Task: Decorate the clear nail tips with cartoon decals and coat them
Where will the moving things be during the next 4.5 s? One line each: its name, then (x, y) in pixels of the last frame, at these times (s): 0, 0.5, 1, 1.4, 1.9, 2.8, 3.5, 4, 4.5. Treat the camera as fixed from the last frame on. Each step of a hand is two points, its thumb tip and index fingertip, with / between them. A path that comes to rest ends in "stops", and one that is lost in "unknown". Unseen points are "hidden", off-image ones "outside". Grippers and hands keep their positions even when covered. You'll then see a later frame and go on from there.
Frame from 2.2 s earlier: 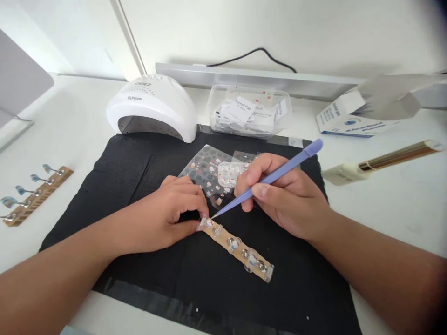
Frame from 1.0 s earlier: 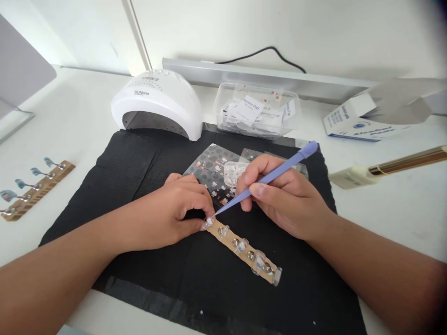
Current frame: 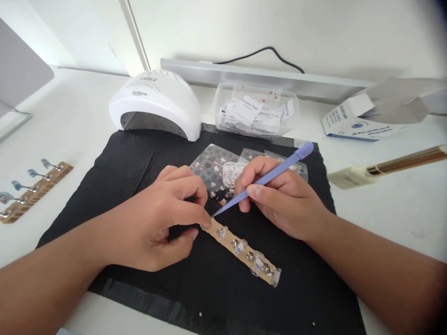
purple tweezers: (264, 180) (293, 168) (302, 165) (308, 164) (331, 165) outside hidden hidden hidden
clear decal sheet with red and white cartoons: (214, 172) (214, 172) (214, 172) (214, 172) (214, 172) (223, 180) hidden hidden hidden
left hand: (191, 223)/(208, 233) (207, 216)/(208, 225) (207, 216)/(201, 226) (210, 216)/(200, 225) (188, 169)/(184, 164) (205, 174)/(205, 158) (214, 266)/(220, 251) unknown
right hand: (241, 188)/(244, 189) (273, 165)/(276, 168) (273, 161)/(280, 164) (280, 160)/(286, 161) (309, 159)/(306, 162) (444, 244)/(400, 233) unknown

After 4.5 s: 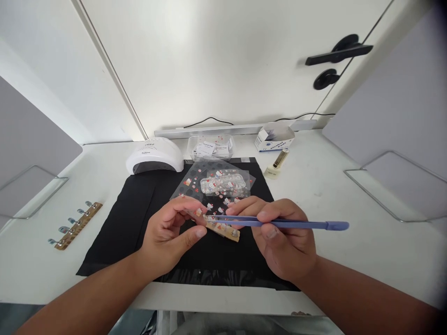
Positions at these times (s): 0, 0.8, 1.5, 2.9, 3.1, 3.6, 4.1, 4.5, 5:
purple tweezers: (277, 222) (279, 220) (275, 227) (274, 232) (274, 232) (271, 231) stops
clear decal sheet with red and white cartoons: (207, 189) (198, 195) stops
left hand: (204, 230)/(202, 207) (206, 231)/(207, 212) (204, 226)/(208, 211) (204, 224)/(211, 219) (205, 223)/(212, 216) (204, 225)/(212, 217) (203, 226)/(211, 221) stops
right hand: (265, 224)/(262, 221) (268, 220)/(265, 217) (258, 229)/(252, 223) (254, 236)/(240, 229) (250, 236)/(238, 228) stops

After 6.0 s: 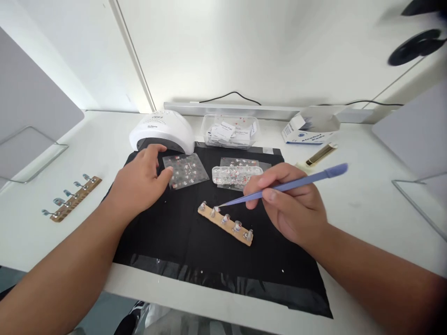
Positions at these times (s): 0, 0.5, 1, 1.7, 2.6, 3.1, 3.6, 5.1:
purple tweezers: (283, 188) (254, 176) (247, 178) (243, 182) (242, 182) (243, 182) (250, 176) (265, 169)
wooden stand with clear nail tips: (225, 224) (227, 217) (227, 222) (226, 232) stops
left hand: (170, 167)/(166, 151) (212, 224)/(217, 208) (206, 216)/(212, 217) (204, 221)/(211, 222) (199, 220)/(213, 211) (203, 219)/(213, 223) (206, 216)/(211, 222) (202, 217)/(211, 216)
right hand: (262, 190)/(261, 188) (240, 181)/(243, 181) (234, 185)/(237, 184) (230, 188)/(235, 188) (231, 189)/(233, 188) (231, 189)/(233, 188) (240, 177)/(244, 178) (257, 165)/(261, 169)

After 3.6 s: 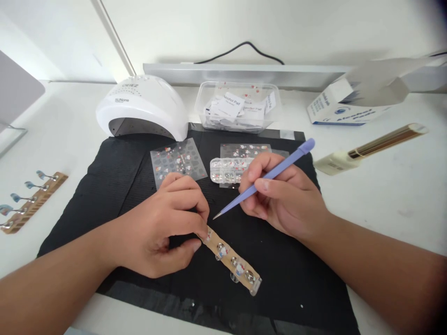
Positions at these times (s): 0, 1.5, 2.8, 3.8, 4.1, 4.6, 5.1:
purple tweezers: (265, 179) (296, 170) hidden hidden hidden hidden hidden
left hand: (197, 233)/(204, 243) (191, 241)/(204, 239) (184, 171)/(180, 139) (277, 292)/(278, 156) unknown
right hand: (249, 180)/(256, 182) (284, 164)/(287, 169) unknown

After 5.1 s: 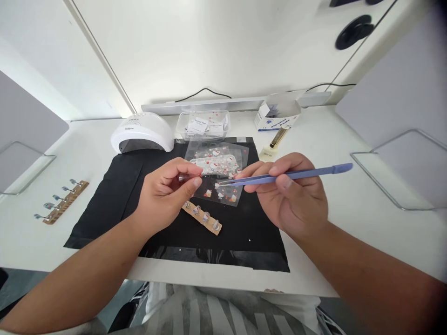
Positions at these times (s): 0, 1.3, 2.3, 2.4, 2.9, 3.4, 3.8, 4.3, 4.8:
purple tweezers: (284, 177) (300, 189) (303, 187) (302, 187) (301, 195) (296, 200) (295, 200) (300, 143) (285, 160)
clear decal sheet with red and white cartoons: (215, 174) (218, 174) (224, 182) (223, 182) (222, 192) (220, 199) (219, 201) (245, 170) (249, 171)
left hand: (202, 180)/(204, 173) (211, 203)/(212, 179) (201, 197)/(202, 171) (206, 201)/(206, 174) (207, 202)/(206, 177) (203, 195)/(203, 176) (204, 193)/(205, 186) (166, 150)/(164, 141) (179, 163)/(179, 150)
right hand: (279, 174)/(273, 175) (282, 191)/(279, 188) (286, 189)/(281, 186) (286, 189)/(281, 186) (282, 200)/(276, 196) (277, 208)/(270, 206) (273, 209)/(267, 208) (277, 144)/(279, 150) (261, 160)/(262, 161)

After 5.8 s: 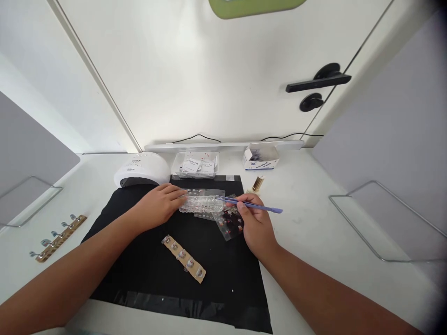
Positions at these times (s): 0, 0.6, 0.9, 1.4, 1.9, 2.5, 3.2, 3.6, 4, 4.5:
purple tweezers: (250, 205) (262, 207) (266, 209) (218, 252) (218, 242) (221, 251) (222, 262) (218, 256) (215, 260) (214, 260)
clear decal sheet with small pink stickers: (196, 198) (171, 199) stops
mostly empty clear decal sheet: (210, 207) (212, 208) (206, 202) (173, 252) (169, 243) (179, 244) (184, 236) (187, 240) (185, 236) (187, 236)
left hand: (177, 205)/(189, 202) (204, 223)/(215, 201) (188, 202)/(200, 200) (173, 236)/(188, 233) (170, 252)/(173, 223) (180, 250)/(183, 235) (182, 252)/(187, 243) (183, 257)/(190, 239) (182, 248)/(187, 239) (183, 253)/(188, 245)
right hand: (236, 200)/(235, 201) (248, 200)/(247, 200) (255, 204)/(255, 204) (225, 249)/(219, 253) (218, 239)/(211, 242) (219, 252)/(210, 251) (222, 269)/(207, 258) (220, 263)/(206, 255) (217, 267)/(204, 261) (215, 266)/(203, 260)

